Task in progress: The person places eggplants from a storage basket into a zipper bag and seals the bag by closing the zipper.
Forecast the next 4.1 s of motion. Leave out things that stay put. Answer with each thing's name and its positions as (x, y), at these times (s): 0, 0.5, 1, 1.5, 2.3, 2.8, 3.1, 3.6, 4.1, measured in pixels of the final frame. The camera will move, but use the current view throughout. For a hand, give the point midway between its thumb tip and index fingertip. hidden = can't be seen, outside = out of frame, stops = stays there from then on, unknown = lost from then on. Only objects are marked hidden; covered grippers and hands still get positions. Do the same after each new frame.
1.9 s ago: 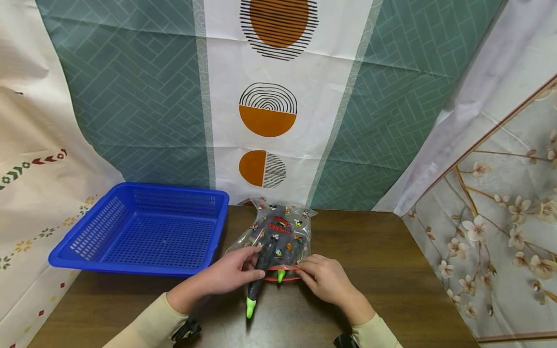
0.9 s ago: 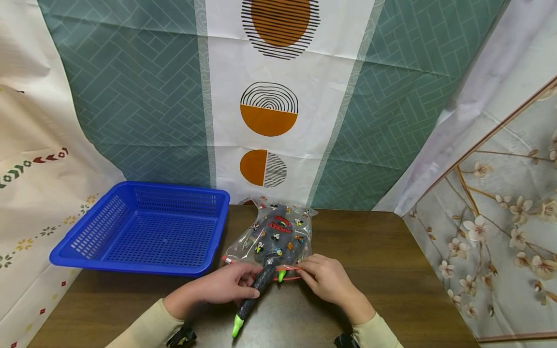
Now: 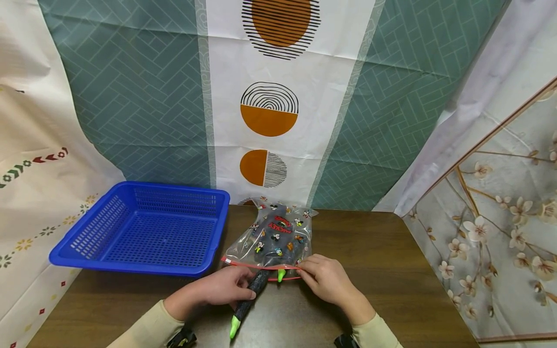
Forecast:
dark eggplant with green stem: (254, 290) (252, 280) (252, 274) (253, 270) (255, 268) (257, 265) (257, 264) (258, 260) (261, 257)
left hand: (254, 291) (248, 288) (249, 286) (246, 287) (249, 281) stops

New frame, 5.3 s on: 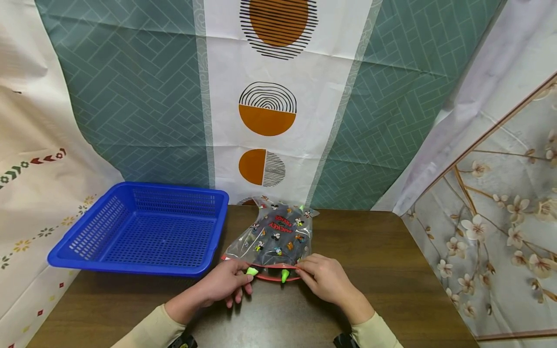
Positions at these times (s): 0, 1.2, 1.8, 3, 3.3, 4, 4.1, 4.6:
dark eggplant with green stem: (266, 246) (271, 239) (273, 238) (270, 237) (272, 237) (275, 238) (276, 239) (280, 238)
dark eggplant with green stem: (292, 247) (292, 247) (292, 247) (293, 246) (295, 245) (298, 244) (299, 244) (302, 244)
left hand: (252, 278) (257, 276) (259, 272) (242, 273) (239, 272) (232, 267) (232, 267) (242, 263)
right hand: (293, 272) (293, 272) (293, 272) (297, 269) (298, 267) (304, 264) (305, 264) (313, 258)

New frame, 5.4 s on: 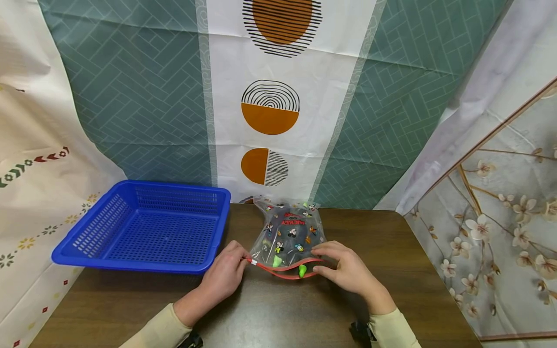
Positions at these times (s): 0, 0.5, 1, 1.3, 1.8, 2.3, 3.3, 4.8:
right hand: (310, 263) (298, 263) (283, 269) (273, 267) (259, 264) (253, 262) (251, 262) (259, 264)

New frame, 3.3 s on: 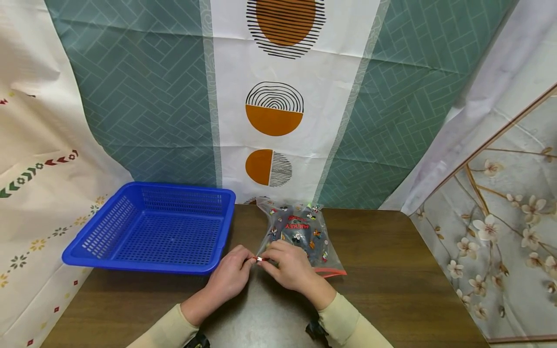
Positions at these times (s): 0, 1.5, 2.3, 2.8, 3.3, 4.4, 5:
right hand: (256, 262) (263, 264) (267, 265) (270, 266) (272, 266) (278, 269) (283, 269)

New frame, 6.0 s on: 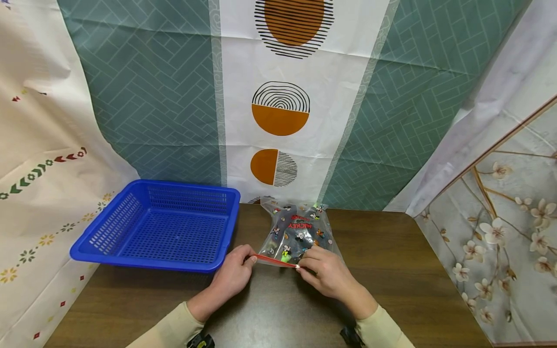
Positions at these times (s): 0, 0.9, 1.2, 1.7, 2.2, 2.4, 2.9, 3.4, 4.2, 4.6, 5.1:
right hand: (295, 270) (303, 269) (305, 270) (309, 269) (314, 270) (315, 270) (319, 269) (327, 269) (338, 268) stops

